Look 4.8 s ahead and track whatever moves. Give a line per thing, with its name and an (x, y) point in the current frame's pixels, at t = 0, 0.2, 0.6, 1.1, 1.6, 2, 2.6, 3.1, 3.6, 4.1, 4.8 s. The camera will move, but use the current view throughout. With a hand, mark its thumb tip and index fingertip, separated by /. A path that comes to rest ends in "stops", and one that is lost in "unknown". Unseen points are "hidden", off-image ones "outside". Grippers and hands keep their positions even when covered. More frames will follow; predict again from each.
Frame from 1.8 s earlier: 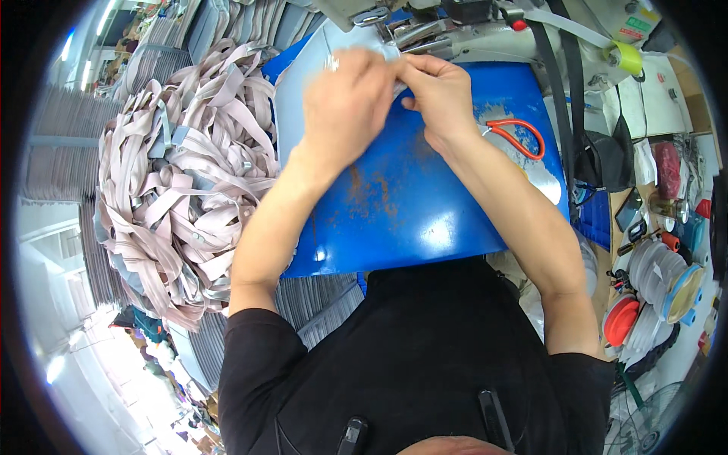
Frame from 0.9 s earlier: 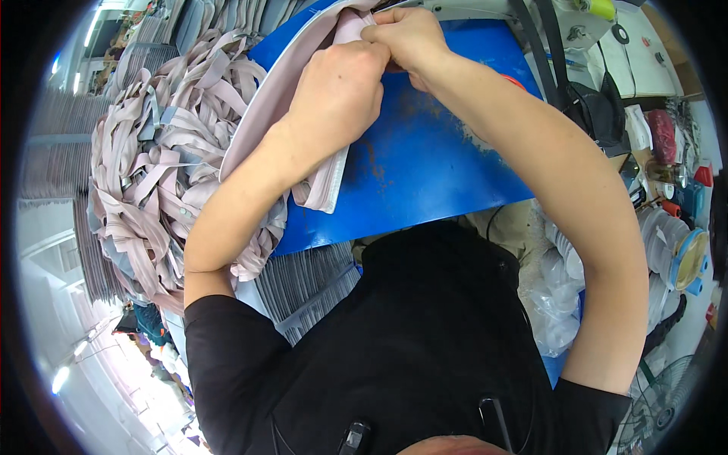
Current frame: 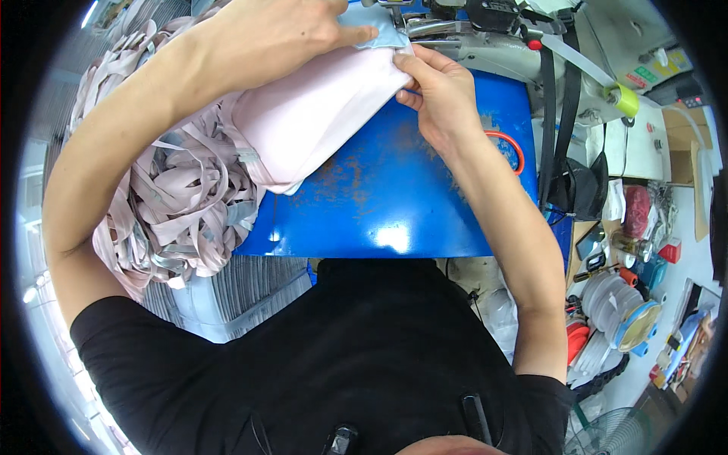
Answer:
light blue fabric pouch with pink interior: (318, 102) (326, 107) (311, 103) (356, 117) (337, 89) (318, 35) (333, 42) (332, 62) (269, 70) (363, 124) (294, 72)
left hand: (308, 41)/(348, 29) (326, 50)/(365, 32) (395, 80)/(395, 62) (416, 206)/(431, 159) (401, 153)/(420, 138) (384, 81)/(404, 66) (316, 55)/(383, 38) (329, 49)/(344, 34) (376, 82)/(383, 62) (385, 89)/(396, 42) (389, 93)/(408, 82)
right hand: (398, 60)/(396, 50) (397, 54)/(394, 49) (408, 61)/(401, 50) (423, 171)/(420, 146) (420, 133)/(410, 120) (402, 64)/(395, 58) (381, 49)/(395, 48) (394, 56)/(395, 49) (397, 52)/(397, 48) (398, 88)/(399, 60) (408, 78)/(393, 72)

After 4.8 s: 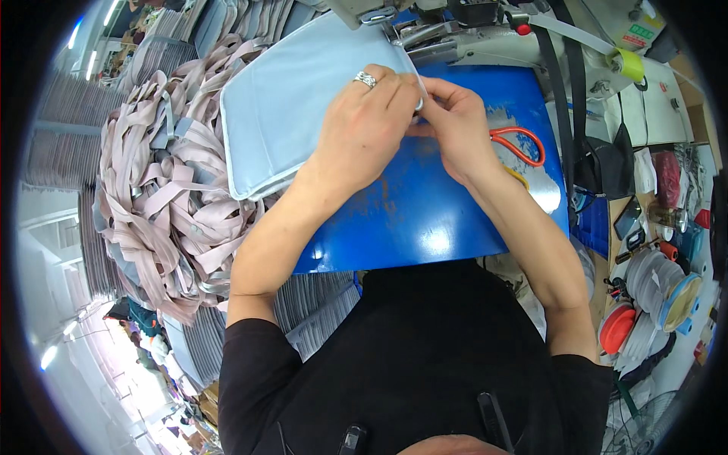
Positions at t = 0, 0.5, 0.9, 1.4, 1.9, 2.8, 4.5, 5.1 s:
light blue fabric pouch with pink interior: (305, 102) (352, 77) (333, 83) (318, 121) (285, 113) (367, 149) (343, 100) (337, 63)
left hand: (397, 107)/(412, 93) (371, 78)/(389, 44) (346, 87)/(385, 64) (360, 70)/(382, 50) (386, 76)/(387, 62) (305, 164)/(300, 145) (293, 138)/(284, 117) (283, 89)/(276, 73)
right hand: (412, 89)/(398, 84) (399, 64)/(399, 60) (396, 82)/(398, 64) (396, 62)/(398, 62) (400, 63)/(398, 60) (428, 105)/(409, 92) (426, 96)/(409, 82) unknown

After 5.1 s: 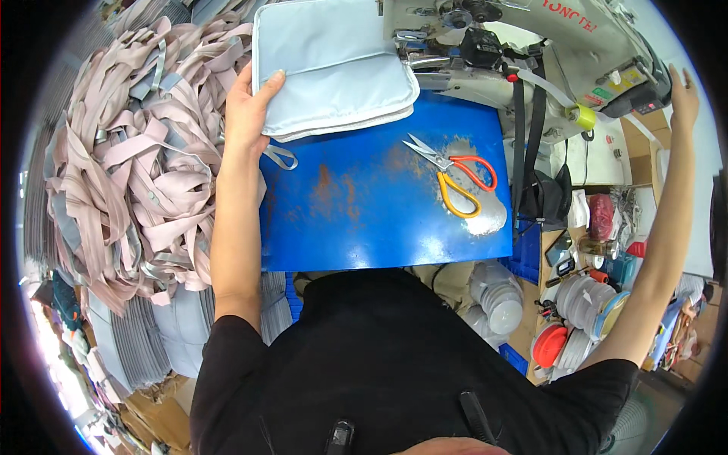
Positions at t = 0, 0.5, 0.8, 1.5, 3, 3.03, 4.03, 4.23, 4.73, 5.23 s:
light blue fabric pouch with pink interior: (332, 68) (296, 122) (291, 111) (295, 109) outside stops
scissors with red and yellow handles: (450, 171) (450, 171) (458, 181) (404, 125) (434, 161) (436, 162) (434, 161) (445, 163) stops
pink zipper loop: hidden hidden hidden hidden hidden hidden hidden (280, 210) (291, 137) (337, 153)
left hand: (284, 75)/(276, 60) (270, 159)/(256, 142) (273, 144)/(258, 128) (274, 140)/(259, 124) unknown

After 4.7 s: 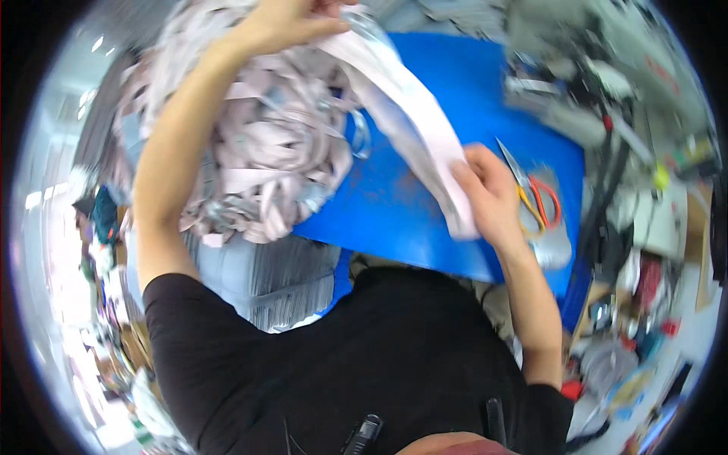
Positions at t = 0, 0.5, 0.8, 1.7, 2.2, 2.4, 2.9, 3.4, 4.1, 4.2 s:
pink zipper loop: (409, 119) (440, 149) (441, 147) (472, 144) (468, 146) (472, 147) (479, 146) (487, 133) hidden hidden
blue fabric panel with gray mesh pocket: hidden (102, 88) (116, 35) (451, 220) (445, 218) (447, 216) (448, 211) (459, 188) (452, 143) (454, 141)
left hand: (342, 26)/(349, 5) (86, 122)/(81, 119) (107, 87)/(110, 56) (446, 143)/(435, 131) (429, 133)/(423, 124) (436, 132)/(425, 124) (446, 128)/(429, 119) (460, 100)/(444, 88) (486, 54)/(505, 43) (488, 54)/(507, 43)
right hand: (457, 167)/(452, 161) (482, 176)/(478, 155) (470, 156)/(466, 131) (484, 197)/(486, 183) (485, 203)/(481, 186) (486, 203)/(485, 194) (489, 203)/(490, 200) (498, 180)/(493, 172) (513, 116)/(503, 112) (514, 115)/(504, 110)

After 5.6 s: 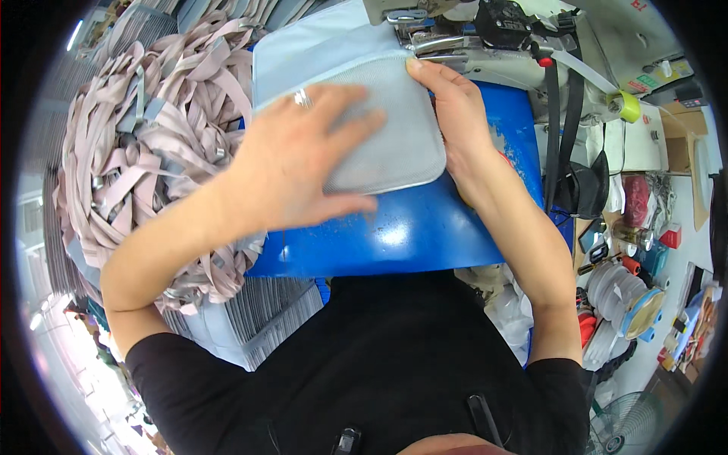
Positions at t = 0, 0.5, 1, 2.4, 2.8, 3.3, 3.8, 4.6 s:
pink zipper loop: hidden (422, 182) (394, 152) hidden (422, 158) (393, 136) (391, 125) (426, 113)
blue fabric panel with gray mesh pocket: (353, 97) (337, 91) (350, 41) (335, 127) (360, 103) (318, 58) (262, 160) (378, 152)
left hand: (350, 157)/(386, 98) (310, 154)/(392, 126) (303, 59)/(377, 51) (415, 94)/(410, 73) (351, 175)/(401, 128) (320, 82)/(388, 64) (353, 80)/(382, 55) (360, 228)/(413, 188)
right hand: (411, 66)/(400, 67) (419, 123)/(407, 100) (402, 79)/(394, 72) (402, 78)/(395, 65) (419, 114)/(407, 91) (409, 81)/(397, 67) (403, 75)/(394, 68) (419, 123)/(404, 104)

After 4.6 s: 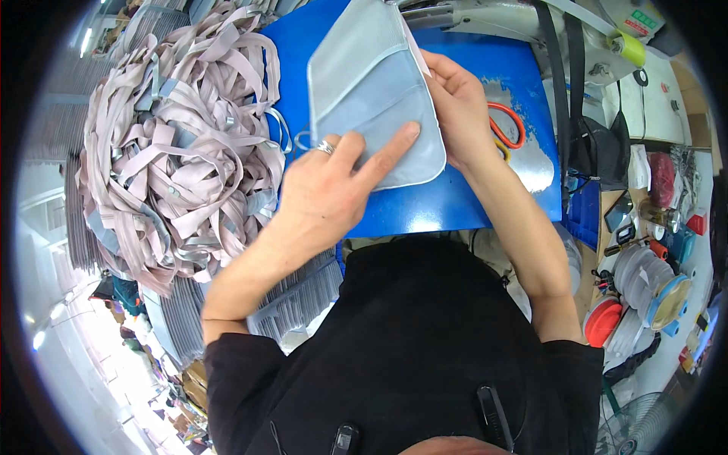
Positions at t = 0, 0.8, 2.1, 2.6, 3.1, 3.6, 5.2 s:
pink zipper loop: (421, 63) (364, 96) (385, 114) (418, 98) (403, 70) (373, 49) hidden
blue fabric panel with gray mesh pocket: (373, 100) (359, 14) (345, 63) (343, 66) (334, 27) (344, 17) (387, 113)
left hand: (360, 177)/(408, 130) (318, 43)/(349, 21) (347, 94)/(358, 56) (386, 118)/(418, 96) (385, 62)/(408, 45) (339, 52)/(371, 13) (392, 34)/(393, 19)
right hand: (414, 71)/(400, 57) (398, 36)/(392, 24) (411, 106)/(413, 92) (421, 98)/(415, 77) (405, 53)/(397, 46) (389, 24)/(390, 20) (403, 43)/(402, 38)

